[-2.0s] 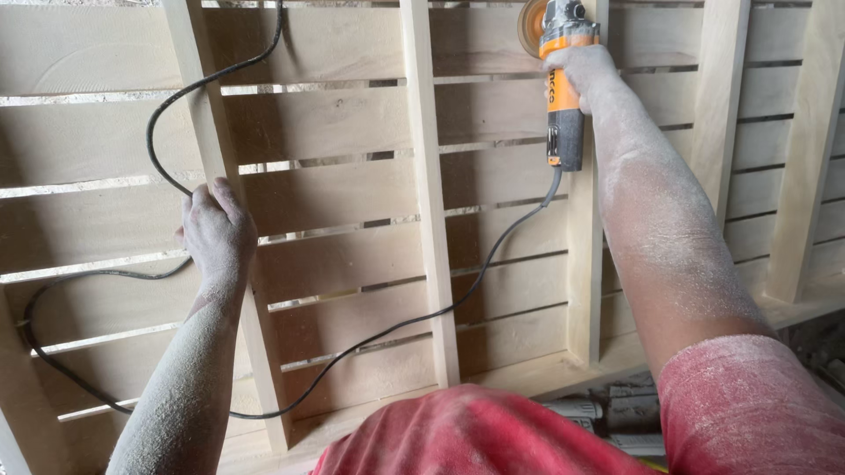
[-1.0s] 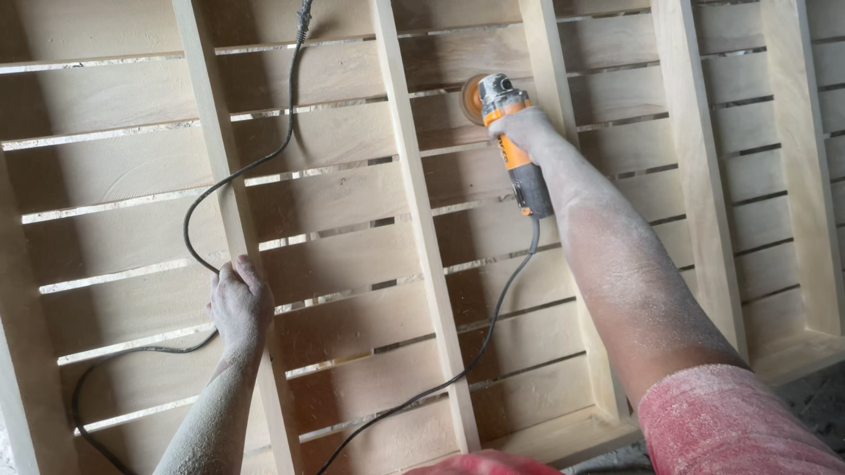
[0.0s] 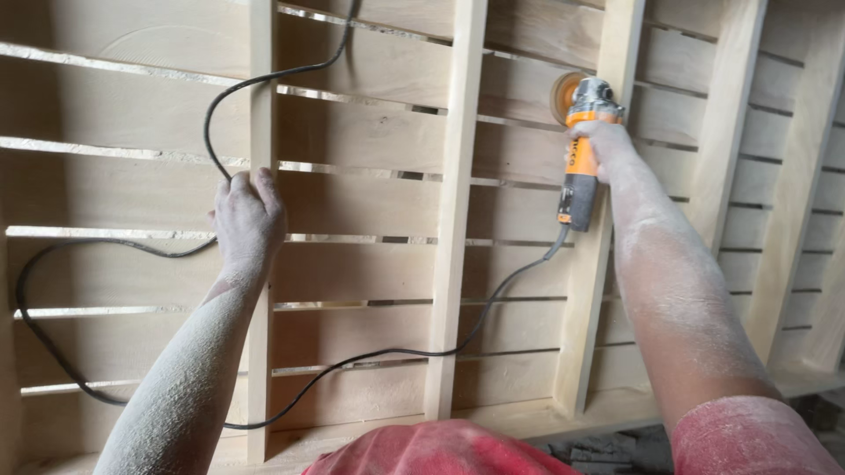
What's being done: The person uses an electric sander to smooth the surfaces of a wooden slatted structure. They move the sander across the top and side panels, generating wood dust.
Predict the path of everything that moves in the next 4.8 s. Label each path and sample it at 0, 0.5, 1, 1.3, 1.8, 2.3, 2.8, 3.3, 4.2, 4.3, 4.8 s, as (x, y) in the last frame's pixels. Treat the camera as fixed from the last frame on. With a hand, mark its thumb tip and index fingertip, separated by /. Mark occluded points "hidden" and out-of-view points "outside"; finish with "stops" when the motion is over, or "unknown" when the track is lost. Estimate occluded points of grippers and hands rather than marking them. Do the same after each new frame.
orange and gray electric sander: (581, 149) (544, 100) (500, 139) (508, 151) (576, 143) (593, 69) (548, 36) (542, 42) (599, 50) (599, 55) (541, 58)
left hand: (262, 171)/(257, 183) (260, 170)/(248, 179) (263, 169)/(255, 181) (262, 170)/(254, 181) (265, 171)/(251, 181) (263, 170)/(251, 175) (265, 167)/(248, 168) stops
right hand: (568, 136)/(570, 131) (530, 86)/(535, 79) (483, 119)/(490, 113) (489, 138)/(496, 130) (560, 127)/(565, 121) (575, 47)/(582, 41) (527, 5)/(535, 2) (515, 27)/(527, 15) (584, 28)/(591, 22) (582, 38)/(592, 31) (518, 40)/(527, 30)

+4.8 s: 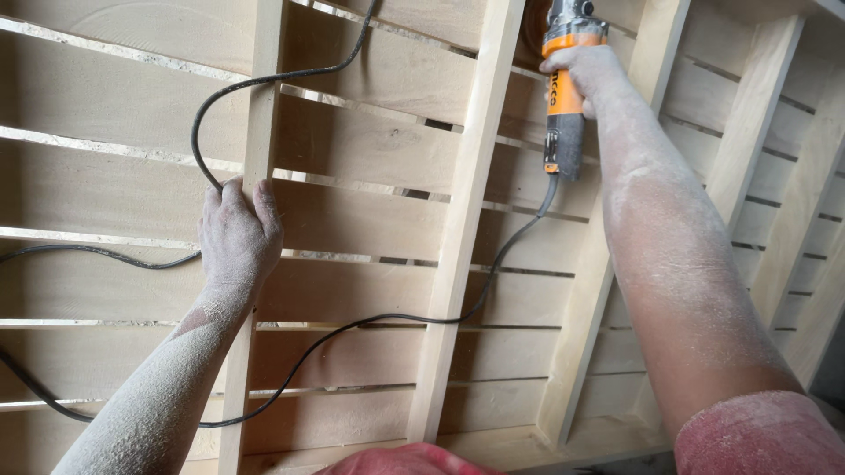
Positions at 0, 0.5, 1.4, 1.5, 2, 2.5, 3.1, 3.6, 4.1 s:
orange and gray electric sander: (566, 87) (535, 115) (620, 89) (627, 70) (610, 90) (564, 42) (618, 40) (628, 43) (581, 17)
right hand: (545, 65)/(555, 54) (516, 93)/(526, 82) (608, 67)/(615, 57) (614, 46)/(620, 36) (594, 68)/(599, 60) (541, 24)/(550, 16) (596, 15)/(601, 8) (618, 18)/(627, 6) outside

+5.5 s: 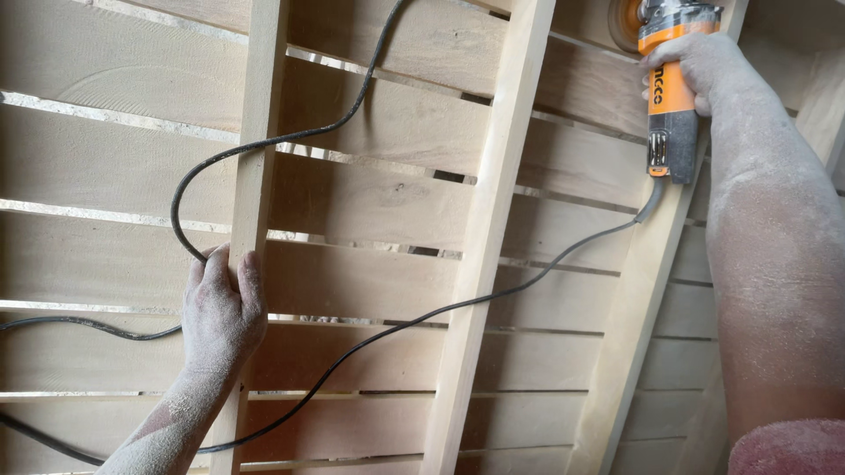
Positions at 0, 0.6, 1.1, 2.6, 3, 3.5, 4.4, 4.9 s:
orange and gray electric sander: (671, 87) (656, 86) (649, 79) (650, 162) (617, 264) outside outside (516, 410)
black power cord: (202, 259) (202, 243) (198, 253) (200, 253) (199, 260) (234, 364) outside outside
left hand: (250, 252)/(226, 241) (247, 250)/(230, 239) (246, 254)/(228, 242) (250, 256)/(230, 250) (250, 272)/(237, 272) (351, 428)/(340, 383) outside outside
right hand: (649, 60)/(655, 51) (636, 59)/(645, 44) (632, 61)/(638, 53) (642, 131)/(648, 122) (603, 239)/(608, 237) outside outside (509, 406)/(527, 388)

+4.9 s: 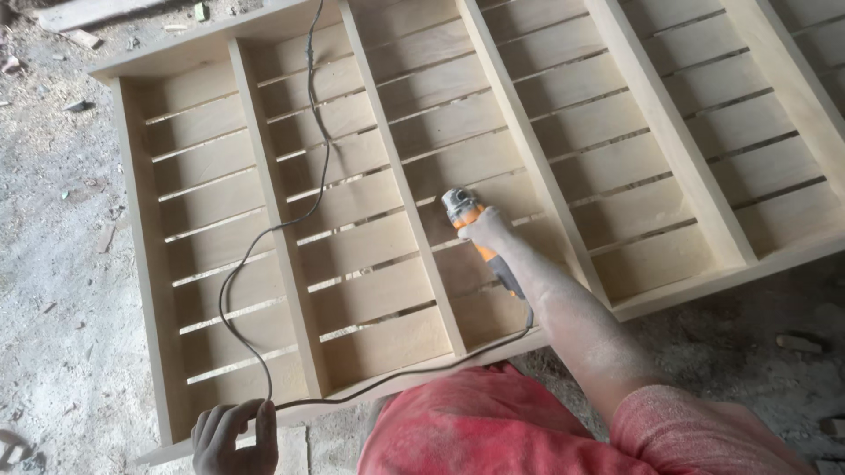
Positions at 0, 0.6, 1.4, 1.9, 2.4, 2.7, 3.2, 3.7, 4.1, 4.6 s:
orange and gray electric sander: (481, 239) (495, 219) (464, 229) (444, 223) (444, 209) (441, 200) (506, 177) (487, 224) (524, 219) (490, 244)
black power cord: (269, 402) (267, 371) (284, 381) (283, 380) (285, 377) (289, 376) (291, 377) (292, 380) (296, 387) (291, 396)
left hand: (268, 397)/(262, 401) (282, 372)/(276, 365) (289, 389)/(284, 388) (286, 384)/(284, 390) (286, 385)/(282, 388) (287, 380)/(286, 385) (289, 382)/(287, 388) (288, 386)/(287, 391) (288, 387)/(287, 392) (289, 386)/(276, 397)
right hand: (466, 233)/(483, 223) (474, 209)/(492, 205) (445, 222)/(460, 216) (426, 214)/(440, 209) (420, 202)/(434, 196) (422, 192)/(434, 185) (485, 173)/(496, 166) (472, 214)/(487, 207) (502, 211)/(516, 207) (471, 240)/(490, 229)

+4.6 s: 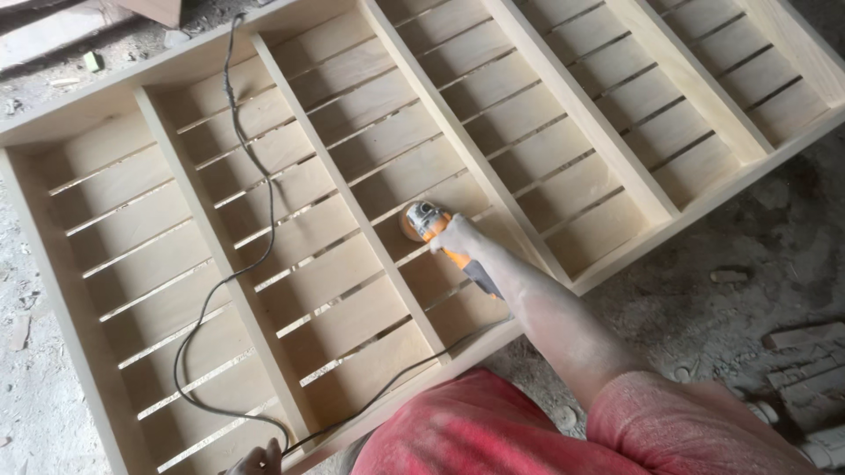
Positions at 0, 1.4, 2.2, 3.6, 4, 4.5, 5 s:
orange and gray electric sander: (453, 248) (340, 289) outside outside (125, 331) (125, 266) (120, 251)
black power cord: (284, 450) (22, 311) (34, 339) hidden outside outside outside
left hand: (279, 440)/(267, 455) (82, 381)/(72, 381) (71, 390)/(41, 370) unknown
right hand: (434, 247)/(450, 233) (323, 284)/(339, 278) outside/(278, 449) outside (103, 334)/(132, 322) (108, 261)/(142, 255) (94, 253)/(130, 248)

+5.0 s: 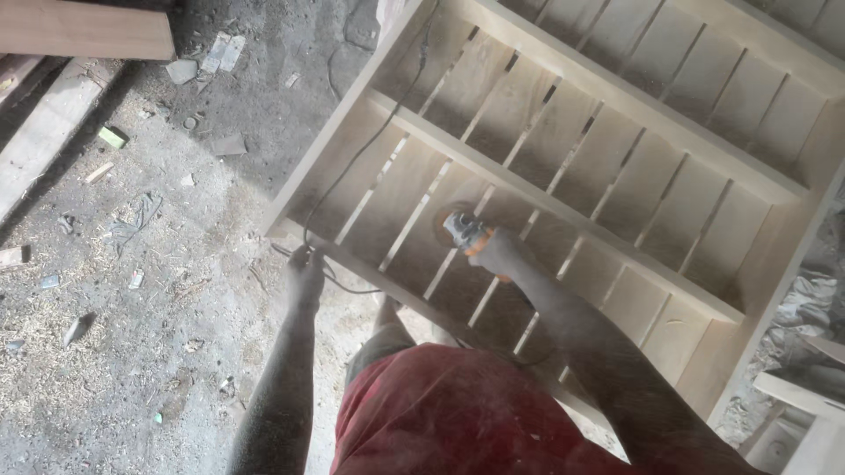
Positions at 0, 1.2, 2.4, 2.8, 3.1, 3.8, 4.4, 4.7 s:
orange and gray electric sander: (488, 252) (468, 220) (431, 280) (467, 283) (476, 269) (457, 279) (462, 235) (451, 240)
black power cord: (306, 252) (288, 277) (309, 330) (315, 320) (314, 323) (315, 321) (300, 280) (315, 261)
left hand: (318, 251)/(314, 244) (296, 279)/(297, 278) (319, 331)/(320, 328) (327, 329)/(328, 325) (329, 331)/(329, 325) (328, 326)/(329, 322) (306, 277)/(308, 274) (308, 247)/(314, 249)
right hand: (471, 264)/(485, 247) (451, 225)/(463, 213) (417, 293)/(434, 270) (456, 294)/(473, 273) (459, 275)/(476, 258) (448, 289)/(466, 271) (452, 250)/(468, 230) (445, 254)/(457, 232)

